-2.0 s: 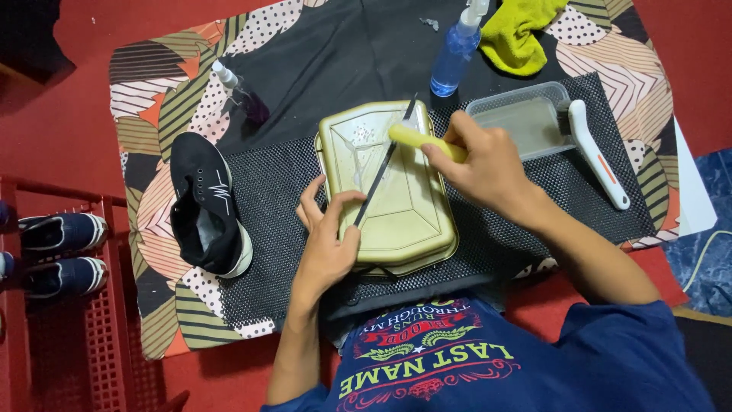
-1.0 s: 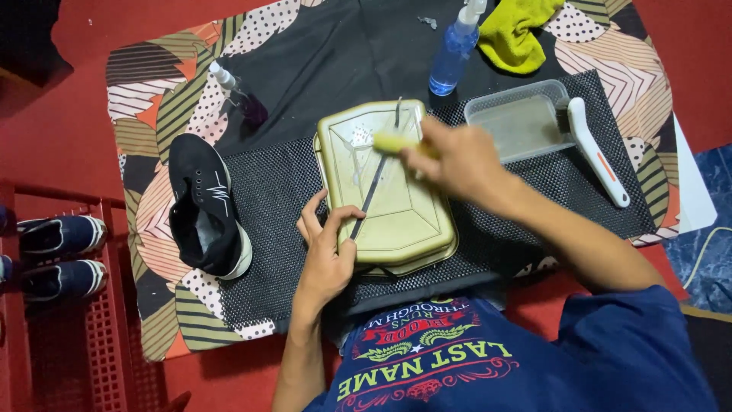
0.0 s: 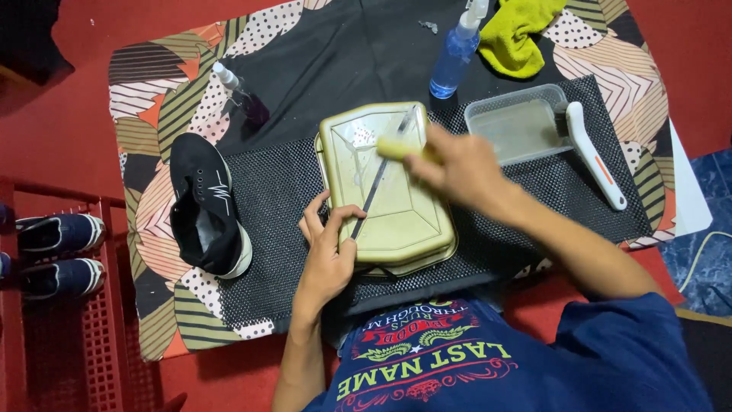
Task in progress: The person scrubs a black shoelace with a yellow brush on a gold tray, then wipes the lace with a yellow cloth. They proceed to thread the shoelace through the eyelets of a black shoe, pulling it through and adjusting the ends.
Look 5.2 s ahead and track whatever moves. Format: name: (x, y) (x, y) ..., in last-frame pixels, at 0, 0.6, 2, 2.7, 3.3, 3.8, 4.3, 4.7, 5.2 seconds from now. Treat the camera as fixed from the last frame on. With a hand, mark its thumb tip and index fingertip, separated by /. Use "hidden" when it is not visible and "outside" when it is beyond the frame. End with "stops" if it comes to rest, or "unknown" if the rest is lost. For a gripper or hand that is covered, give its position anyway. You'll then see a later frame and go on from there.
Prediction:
yellow brush: (408, 152) (427, 118) (396, 184) (431, 114) (394, 188) (399, 176) (392, 196) (404, 161) (432, 117)
black shoelace: (371, 195) (370, 196) (366, 200) (368, 195) (365, 203) (368, 199) (364, 208) (371, 195) (374, 195)
right hand: (404, 160)/(424, 156) (418, 128)/(444, 122) (397, 194)/(418, 182) (426, 119)/(452, 118) (393, 194)/(414, 188) (399, 191)/(426, 179) (392, 206)/(415, 200) (400, 172)/(425, 165) (427, 126)/(455, 120)

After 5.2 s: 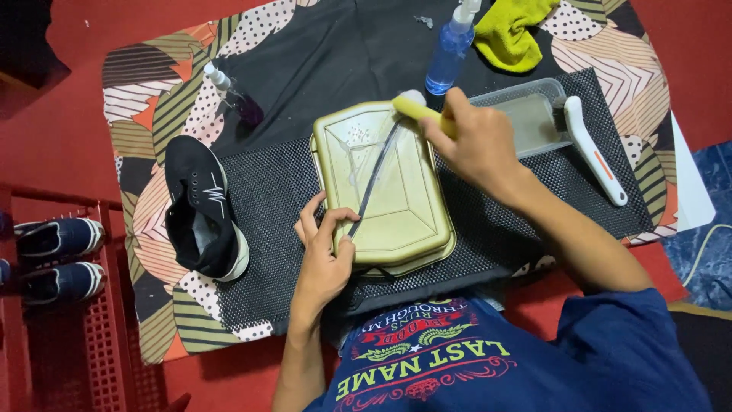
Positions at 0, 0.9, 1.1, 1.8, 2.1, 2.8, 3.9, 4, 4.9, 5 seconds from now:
yellow brush: (426, 116) (513, 153) (517, 164) (518, 171) stops
black shoelace: (366, 197) (396, 178) (402, 176) (348, 208) stops
yellow and gray cloth: (511, 32) (511, 32) (511, 32) (511, 32) (511, 32) (564, 3) (370, 116) (374, 94) (362, 141) (360, 117)
left hand: (347, 246)/(356, 221) (347, 239)/(359, 222) (349, 237)/(359, 221) (369, 223)/(359, 200) (388, 181)/(381, 164) (366, 145)/(358, 145) (334, 137)/(330, 102) (333, 136)/(330, 104) (321, 137)/(324, 102) (323, 138)/(325, 102)
right hand: (421, 125)/(449, 118) (508, 164)/(531, 165) (511, 175)/(532, 178) (533, 148)/(561, 143) (514, 67)/(544, 64) (570, 4)/outside (372, 128)/(382, 100) (375, 106)/(385, 87) (374, 160)/(364, 128) (373, 137)/(366, 103)

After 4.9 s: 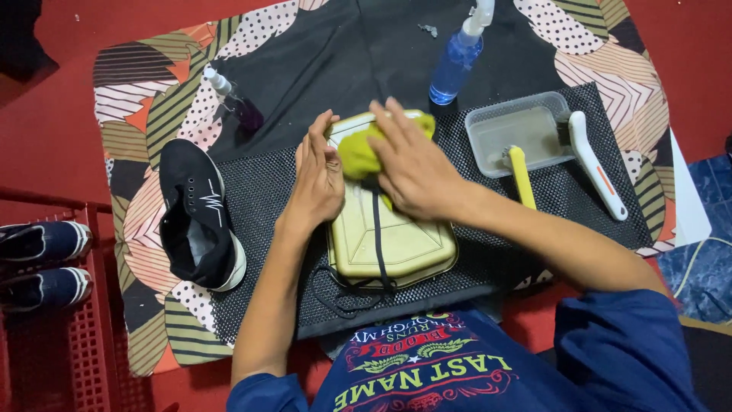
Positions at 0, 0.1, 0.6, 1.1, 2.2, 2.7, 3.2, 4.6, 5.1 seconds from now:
black shoelace: (377, 238) (377, 238) (377, 238) (377, 238) (377, 238) (377, 238) (377, 238) (321, 220) (330, 247)
yellow and gray cloth: (368, 151) (367, 126) (362, 145) (354, 185) (360, 123) (349, 162) (346, 168) (383, 134) (382, 130)
left hand: (329, 147)/(331, 111) (330, 148)/(332, 111) (325, 150)/(331, 113) (318, 154)/(327, 114) (342, 159)/(337, 124) (308, 152)/(336, 122) (302, 148)/(333, 123) (292, 102)/(307, 132) (364, 141)/(348, 133)
right hand: (381, 171)/(371, 138) (379, 146)/(373, 112) (376, 159)/(371, 133) (370, 219)/(360, 193) (372, 141)/(376, 112) (357, 194)/(356, 159) (356, 190)/(352, 159) (386, 84)/(386, 108) (385, 80)/(389, 103)

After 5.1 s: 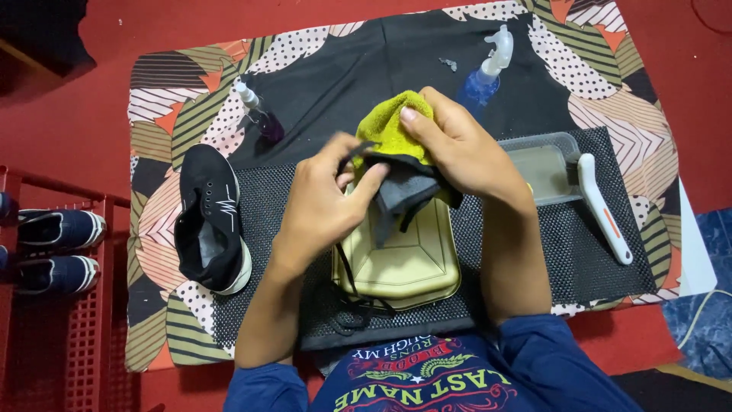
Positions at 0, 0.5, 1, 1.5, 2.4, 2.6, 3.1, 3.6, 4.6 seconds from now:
black shoelace: (344, 263) (344, 282) (327, 275) (309, 282) (367, 315) (371, 317) (374, 313) (379, 311) (349, 158)
yellow and gray cloth: (401, 158) (379, 196) (401, 188) (433, 162) (382, 201) (383, 201) (395, 198) (407, 187) (385, 204)
left hand: (383, 166)/(368, 156) (358, 163)/(330, 188) (352, 162)/(325, 179) (289, 152)/(304, 169) (360, 169)/(371, 183) (356, 172)/(370, 186) (375, 181)/(375, 191) (383, 178)/(389, 192) (348, 172)/(360, 188)
right hand: (408, 111)/(410, 132) (396, 170)/(391, 161) (425, 164)/(459, 149) (494, 100)/(461, 109) (379, 164)/(373, 160) (369, 167)/(360, 157) (387, 152)/(385, 166) (401, 148)/(392, 150) (373, 166)/(367, 158)

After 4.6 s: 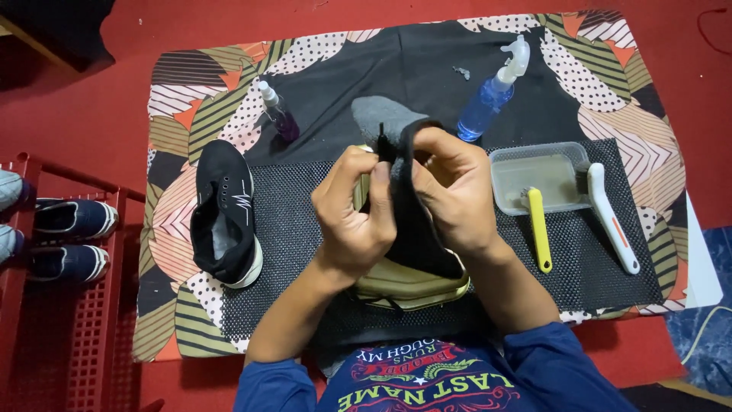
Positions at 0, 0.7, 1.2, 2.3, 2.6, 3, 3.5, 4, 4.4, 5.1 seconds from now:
black shoelace: (382, 143) (386, 300) (382, 304) (349, 169) (338, 244) (332, 266) (336, 263) (347, 296) (407, 162) (410, 174)
yellow and gray cloth: (407, 195) (401, 208) (391, 209) (381, 224) (380, 217) (391, 211) (383, 216) (387, 227) (395, 215) (419, 247)
left hand: (375, 161)/(385, 177) (377, 159)/(378, 156) (373, 148)/(373, 149) (322, 131)/(335, 138) (325, 131)/(352, 131) (361, 134)/(382, 161) (357, 88)/(366, 114) (387, 88)/(389, 114) (391, 72)/(391, 98) (361, 50)/(357, 72)
right hand: (398, 157)/(390, 149) (395, 166)/(394, 168) (384, 169)/(380, 168) (362, 194)/(375, 210) (383, 175)/(386, 196) (400, 152)/(397, 167) (378, 129)/(393, 149) (401, 160)/(406, 183) (417, 191)/(422, 215) (448, 256)/(443, 275)

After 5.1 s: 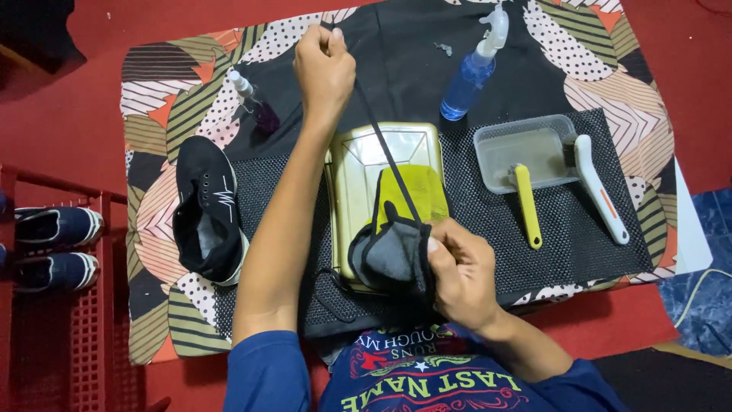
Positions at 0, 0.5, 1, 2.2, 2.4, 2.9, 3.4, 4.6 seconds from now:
black shoelace: (390, 160) (390, 153) (391, 150) (393, 153) (395, 157) (381, 141) (377, 146) (392, 150)
left hand: (333, 32)/(330, 56) (372, 159)/(364, 205) (380, 163)/(402, 154) (366, 71)/(352, 99) (353, 45)/(342, 72) (324, 36)/(313, 60) (384, 169)/(407, 178) (361, 58)/(369, 92)
right hand: (430, 242)/(427, 261) (420, 163)/(423, 190) (405, 161)/(409, 186) (417, 192)/(424, 217) (424, 209)/(429, 235) (434, 213)/(438, 241) (413, 158)/(414, 185) (414, 188)/(423, 214)

